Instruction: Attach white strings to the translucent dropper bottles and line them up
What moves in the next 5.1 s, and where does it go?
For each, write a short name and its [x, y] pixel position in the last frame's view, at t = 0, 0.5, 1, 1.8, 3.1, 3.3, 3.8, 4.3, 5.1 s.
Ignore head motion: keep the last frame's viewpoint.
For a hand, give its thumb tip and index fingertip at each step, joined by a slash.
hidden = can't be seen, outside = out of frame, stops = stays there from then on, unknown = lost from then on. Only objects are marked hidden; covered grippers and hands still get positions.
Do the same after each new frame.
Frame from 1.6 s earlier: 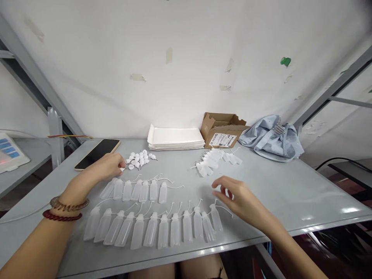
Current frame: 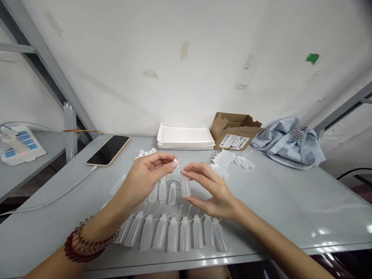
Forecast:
translucent dropper bottle: [185, 186] [186, 195] [186, 188] [190, 186] [188, 194] [188, 196] stops
small white nozzle cap: [176, 163] [183, 177] [180, 177] [185, 177] [184, 185] [183, 186] [184, 189] hidden hidden
left hand: [179, 164]/[177, 160] [186, 174]/[183, 176] [184, 174]/[180, 175] [187, 176]/[185, 176] [188, 185]/[189, 188] [188, 186]/[190, 184] [186, 185]/[184, 186] [187, 183]/[177, 195] [188, 185]/[181, 196]
right hand: [188, 197]/[181, 175] [190, 203]/[183, 193] [192, 197]/[184, 195] [187, 196]/[190, 199] [188, 205]/[185, 184] [188, 204]/[185, 185] [190, 206]/[184, 181] [188, 200]/[187, 183] [192, 200]/[194, 184]

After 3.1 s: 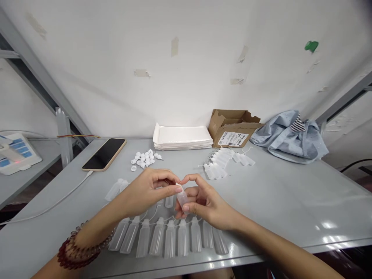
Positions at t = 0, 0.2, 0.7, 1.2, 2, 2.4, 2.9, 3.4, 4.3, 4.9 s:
translucent dropper bottle: [182, 198] [182, 199] [184, 203] [182, 203] [183, 200] [184, 201] [187, 187] [223, 157] hidden hidden
translucent dropper bottle: [220, 240] [220, 240] [220, 240] [220, 240] [220, 240] [220, 240] [220, 240] [220, 240] [219, 239] [191, 184]
small white nozzle cap: hidden hidden hidden hidden hidden hidden hidden [138, 164] [138, 166] [168, 172]
left hand: [183, 187]/[184, 189] [182, 188]/[185, 186] [181, 187]/[179, 188] [183, 184]/[172, 197] [184, 187]/[176, 198] [184, 190]/[170, 204] [178, 183]/[178, 182] [138, 165]/[135, 168] [138, 168]/[135, 170] [171, 168]/[174, 167]
right hand: [183, 208]/[181, 186] [183, 207]/[181, 187] [184, 209]/[180, 183] [184, 203]/[183, 185] [187, 203]/[190, 185] [187, 200]/[192, 188] [190, 189]/[196, 176] [222, 157]/[227, 148] [224, 266]/[209, 222] [188, 200]/[185, 167]

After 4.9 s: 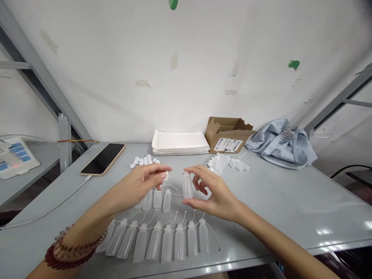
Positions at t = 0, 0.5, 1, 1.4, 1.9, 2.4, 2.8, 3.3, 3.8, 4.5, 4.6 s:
translucent dropper bottle: [187, 187] [180, 192] [179, 192] [180, 191] [179, 196] [178, 196] [179, 196] [180, 192] [182, 191] [185, 193] [186, 188]
small white nozzle cap: [166, 176] [173, 178] [175, 181] [172, 187] [173, 189] [171, 190] [171, 191] [172, 190] [174, 189] [176, 190] [178, 185]
left hand: [169, 173]/[171, 171] [173, 173]/[175, 174] [175, 175]/[175, 178] [176, 181]/[173, 184] [175, 183]/[175, 183] [174, 190]/[177, 190] [174, 192]/[172, 200] [177, 184]/[164, 201] [175, 186]/[169, 196] [177, 191]/[176, 198] [176, 188]/[176, 190]
right hand: [184, 203]/[182, 171] [182, 207]/[176, 176] [181, 206]/[176, 177] [183, 201]/[174, 186] [181, 199]/[173, 203] [180, 199]/[173, 203] [178, 200]/[171, 201] [184, 200]/[176, 190] [183, 193]/[179, 188] [186, 194]/[180, 197] [188, 190]/[182, 193]

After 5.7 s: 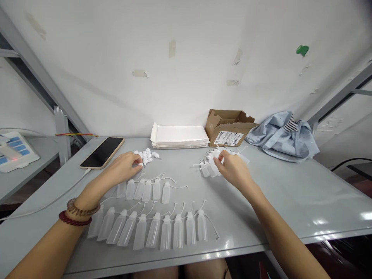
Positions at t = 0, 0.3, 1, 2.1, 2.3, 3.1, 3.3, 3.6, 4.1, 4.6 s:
translucent dropper bottle: [202, 226] [202, 226] [203, 228] [177, 181] [176, 180] [181, 180] stops
small white nozzle cap: [141, 164] [142, 162] [143, 160] [166, 172] [167, 175] [170, 175] stops
left hand: [142, 165]/[141, 167] [140, 164]/[140, 166] [142, 162]/[142, 164] [167, 173]/[174, 171] [167, 174]/[173, 167] [172, 174]/[172, 177] [172, 177]/[174, 177] [171, 179]/[175, 179] [172, 182]/[179, 179] [174, 179]/[175, 181]
right hand: [215, 158]/[218, 162] [204, 200]/[206, 199] [206, 245]/[198, 214] [180, 192]/[171, 166] [179, 187]/[168, 171] [178, 184]/[173, 176] [178, 184]/[174, 177] [179, 180]/[176, 179] [180, 179]/[177, 177] [179, 182]/[178, 176]

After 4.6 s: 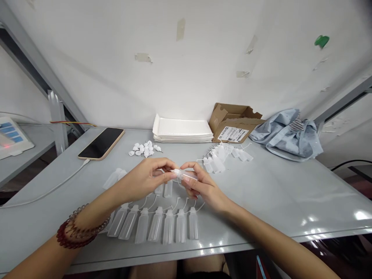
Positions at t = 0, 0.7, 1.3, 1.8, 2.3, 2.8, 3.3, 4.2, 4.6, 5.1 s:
translucent dropper bottle: [185, 175] [186, 177] [185, 181] [187, 180] [186, 181] [202, 164] [202, 166] [196, 169] stops
translucent dropper bottle: [193, 224] [193, 224] [193, 224] [193, 224] [193, 224] [193, 224] [193, 224] [199, 232] [191, 244] [194, 243]
small white nozzle cap: [176, 172] [177, 175] [177, 178] [179, 179] [178, 178] [198, 159] [197, 162] [193, 163] stops
small white nozzle cap: hidden hidden hidden hidden hidden [131, 153] [133, 154] [142, 156] [147, 154] [148, 153]
left hand: [179, 173]/[179, 176] [180, 173]/[177, 182] [180, 172]/[168, 190] [181, 179]/[178, 188] [180, 179]/[177, 183] [130, 150]/[130, 150] [134, 156]/[134, 158] [147, 160]/[144, 161] [152, 157]/[150, 157] [153, 156]/[150, 156]
right hand: [185, 177]/[182, 171] [185, 177]/[188, 175] [183, 190]/[183, 184] [185, 171]/[189, 178] [179, 188]/[182, 184] [200, 164]/[205, 170] [197, 163]/[203, 171] [193, 229]/[193, 211] outside/[189, 214] [189, 277]/[185, 221]

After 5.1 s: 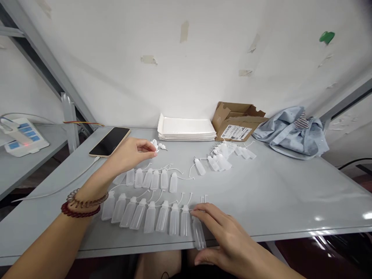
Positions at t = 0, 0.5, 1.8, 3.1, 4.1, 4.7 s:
translucent dropper bottle: [199, 234] [191, 175] [186, 166] [183, 178] [186, 173] [187, 176]
small white nozzle cap: [154, 150] [168, 152] [178, 157] [177, 170] [177, 169] [178, 174]
left hand: [158, 154]/[155, 154] [168, 149]/[170, 148] [179, 156]/[179, 153] [179, 167]/[172, 175] [178, 169]/[178, 174] [180, 171]/[166, 184]
right hand: [195, 265]/[190, 214] [188, 187]/[185, 168] [187, 173]/[184, 164] [181, 185]/[187, 194] [187, 174]/[188, 185] [186, 179]/[181, 184]

